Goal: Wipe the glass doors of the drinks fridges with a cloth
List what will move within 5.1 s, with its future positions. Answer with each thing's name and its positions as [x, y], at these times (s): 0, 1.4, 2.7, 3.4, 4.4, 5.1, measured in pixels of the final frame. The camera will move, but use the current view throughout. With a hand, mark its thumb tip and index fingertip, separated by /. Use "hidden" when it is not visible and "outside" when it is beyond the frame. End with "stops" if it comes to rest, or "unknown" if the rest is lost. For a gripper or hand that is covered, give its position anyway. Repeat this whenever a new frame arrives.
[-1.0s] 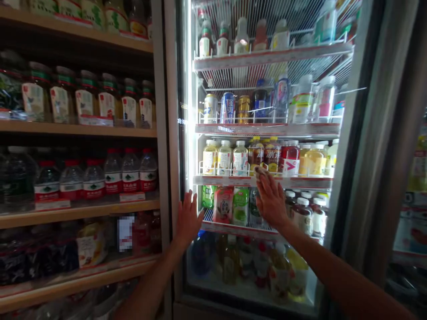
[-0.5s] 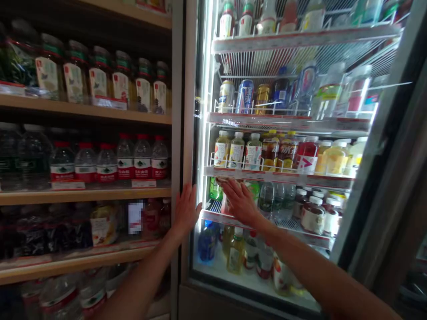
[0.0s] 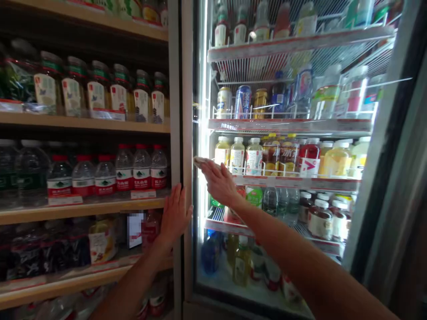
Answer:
small folded cleaning cloth: [201, 164] [320, 122] [262, 118] [263, 118] [208, 118] [249, 112]
left hand: [190, 205]/[186, 188] [244, 168]/[240, 152] [212, 150]/[206, 139] [283, 130]/[275, 115] [232, 129]/[222, 115] [255, 131]/[257, 115]
right hand: [210, 188]/[198, 175] [312, 157]/[309, 138] [269, 137]/[266, 119] [307, 148]/[317, 125] [328, 143]/[335, 122] [343, 140]/[357, 115]

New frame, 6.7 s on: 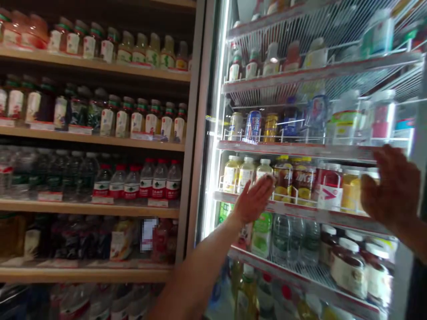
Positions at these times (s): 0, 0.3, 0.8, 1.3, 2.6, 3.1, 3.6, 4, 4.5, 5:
small folded cleaning cloth: [268, 181] [202, 171] [206, 173] [260, 186] [387, 250] [324, 235] [259, 194] [217, 180] [214, 195] [244, 174]
left hand: [261, 195]/[267, 182] [217, 181]/[211, 167] [227, 189]/[223, 174] [255, 199]/[261, 185] [366, 270]/[401, 269] [303, 235]/[326, 235] [253, 213]/[265, 205] [227, 201]/[227, 187] [227, 209]/[223, 195] [244, 189]/[245, 175]

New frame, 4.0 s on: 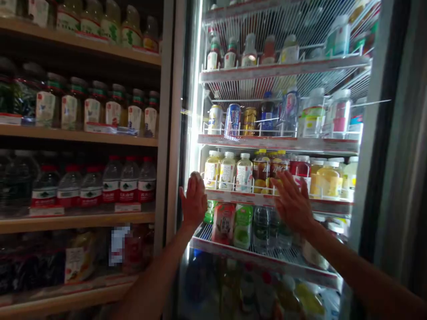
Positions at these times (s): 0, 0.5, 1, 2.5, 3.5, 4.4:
small folded cleaning cloth: [195, 180] [192, 196] [223, 172] [276, 123] [235, 122] [234, 152]
left hand: [206, 201]/[206, 187] [207, 210]/[202, 195] [224, 187]/[224, 172] [281, 149]/[287, 132] [241, 144]/[241, 129] [222, 184]/[213, 165]
right hand: [274, 198]/[273, 182] [280, 208]/[280, 190] [302, 203]/[306, 184] [352, 176]/[371, 153] [352, 173]/[368, 148] [227, 175]/[222, 158]

